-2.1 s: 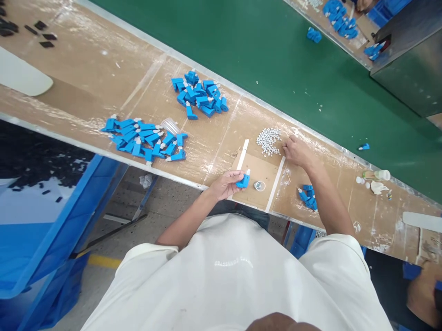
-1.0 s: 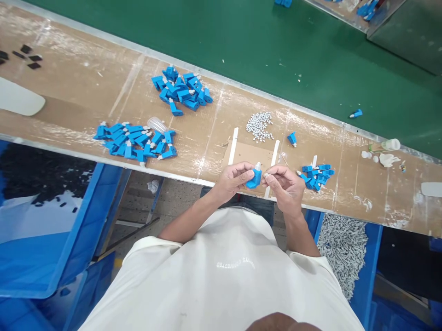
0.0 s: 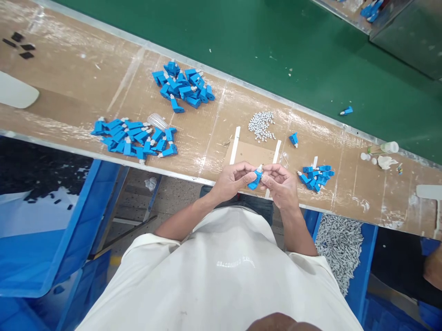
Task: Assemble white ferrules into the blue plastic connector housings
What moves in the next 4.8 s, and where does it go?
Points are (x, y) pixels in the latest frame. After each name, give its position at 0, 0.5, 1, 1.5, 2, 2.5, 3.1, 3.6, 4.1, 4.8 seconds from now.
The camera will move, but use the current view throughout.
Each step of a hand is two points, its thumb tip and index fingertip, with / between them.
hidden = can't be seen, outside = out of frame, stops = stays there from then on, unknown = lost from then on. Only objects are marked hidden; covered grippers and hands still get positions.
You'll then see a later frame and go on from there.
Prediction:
blue connector housing with white tip: (347, 110) (347, 110) (347, 110) (312, 134) (277, 157) (240, 159) (238, 160) (248, 172) (255, 179) (253, 179)
left hand: (259, 176)/(258, 176) (255, 168)/(251, 168) (207, 121)/(205, 118) (246, 156)/(247, 156) (269, 150)/(272, 157) (240, 160)/(246, 152) (238, 159)/(238, 154) (248, 168)/(250, 169) (257, 174)/(258, 175) (256, 174)/(255, 176)
right hand: (262, 178)/(262, 172) (261, 174)/(258, 164) (323, 125)/(325, 121) unknown

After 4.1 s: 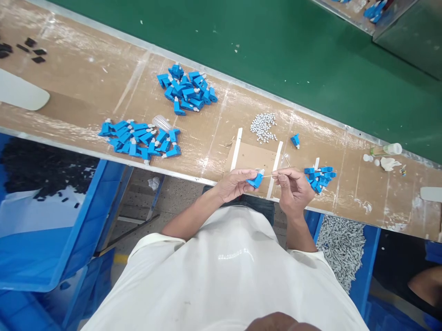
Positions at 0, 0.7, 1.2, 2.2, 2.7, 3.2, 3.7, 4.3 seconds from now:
blue connector housing with white tip: (256, 180) (255, 180) (240, 167) (245, 170) (252, 182) (250, 182) (251, 185) (249, 176)
thin applicator stick: (272, 176) (269, 177) (269, 166) hidden hidden hidden hidden hidden
left hand: (259, 175)/(259, 176) (258, 175)/(257, 177) (242, 164)/(240, 164) (248, 166)/(246, 165) (253, 176)/(255, 177) (253, 179)/(253, 175) (255, 181)/(256, 179) (252, 168)/(249, 167)
right hand: (280, 176)/(278, 173) (275, 178)/(269, 177) (269, 168)/(265, 165) (277, 156)/(277, 160) (263, 177)/(262, 180) (258, 177)/(259, 182) (259, 180)/(260, 178) (265, 175)/(264, 166)

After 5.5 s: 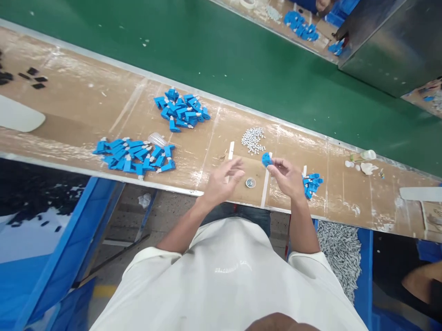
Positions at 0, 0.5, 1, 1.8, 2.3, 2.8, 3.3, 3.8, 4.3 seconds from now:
blue connector housing with white tip: (267, 159) (240, 179) (234, 176) (227, 175) (239, 181) (246, 186) (246, 186) (244, 187) (229, 177)
left hand: (242, 173)/(241, 161) (241, 176)/(244, 177) (237, 174)/(236, 171) (230, 172)/(228, 172) (241, 175)/(241, 179) (248, 181)/(245, 187) (246, 180)/(244, 187) (246, 180)/(244, 186) (230, 171)/(228, 173)
right hand: (268, 166)/(266, 163) (256, 182)/(258, 170) (252, 177)/(251, 180) (253, 180)/(251, 180) (267, 175)/(266, 178) (270, 183)/(268, 181) (262, 185)/(258, 183) (261, 185)/(256, 184) (259, 176)/(255, 172)

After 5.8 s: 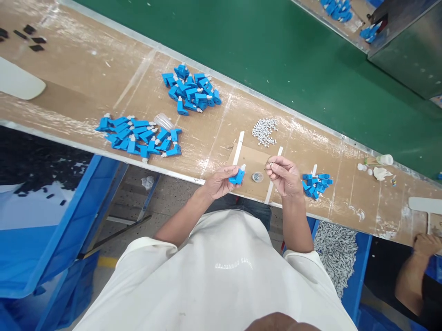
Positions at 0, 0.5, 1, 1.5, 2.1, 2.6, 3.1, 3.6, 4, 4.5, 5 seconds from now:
blue connector housing with white tip: (238, 177) (246, 180) (249, 179) (250, 180) (250, 182) (251, 186) hidden hidden hidden hidden hidden
left hand: (241, 171)/(239, 172) (249, 173)/(248, 177) (250, 173)/(250, 176) (251, 175)/(252, 174) (251, 177)/(251, 176) (255, 183)/(254, 184) (193, 107)/(190, 111) (220, 151)/(217, 147) (218, 122)/(215, 120) (211, 119)/(191, 104) (229, 129)/(221, 114)
right hand: (270, 166)/(268, 162) (274, 172)/(269, 172) (263, 178)/(261, 178) (257, 178)/(257, 178) (256, 179)/(257, 176) (257, 186)/(257, 177) (286, 184)/(284, 179) (323, 180)/(322, 177) (305, 174)/(305, 170) (304, 168)/(305, 166) (311, 164)/(314, 164)

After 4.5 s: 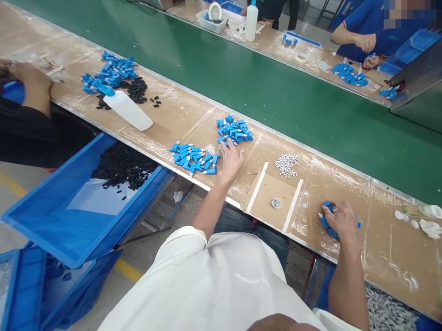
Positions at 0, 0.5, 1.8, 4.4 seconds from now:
blue connector housing with white tip: hidden (336, 204) (335, 217) (286, 201)
left hand: (242, 152)/(229, 140) (255, 160)/(251, 149) unknown
right hand: (324, 206)/(325, 204) (331, 202)/(334, 202) (342, 215)/(338, 206) unknown

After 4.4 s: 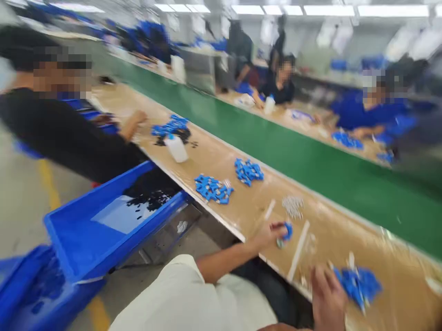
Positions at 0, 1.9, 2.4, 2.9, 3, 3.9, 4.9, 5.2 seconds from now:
blue connector housing with white tip: (285, 232) (270, 213) (269, 213) (266, 218) (267, 222) (277, 238) (275, 240) (272, 237)
thin applicator stick: hidden hidden hidden hidden (288, 239) (291, 240) (289, 240) (297, 240)
left hand: (286, 231)/(285, 228) (272, 210)/(272, 212) (271, 208)/(271, 213) (272, 218)/(267, 218) (272, 220)/(267, 220) (281, 233)/(276, 239) (279, 235)/(277, 240) (275, 234)/(275, 236)

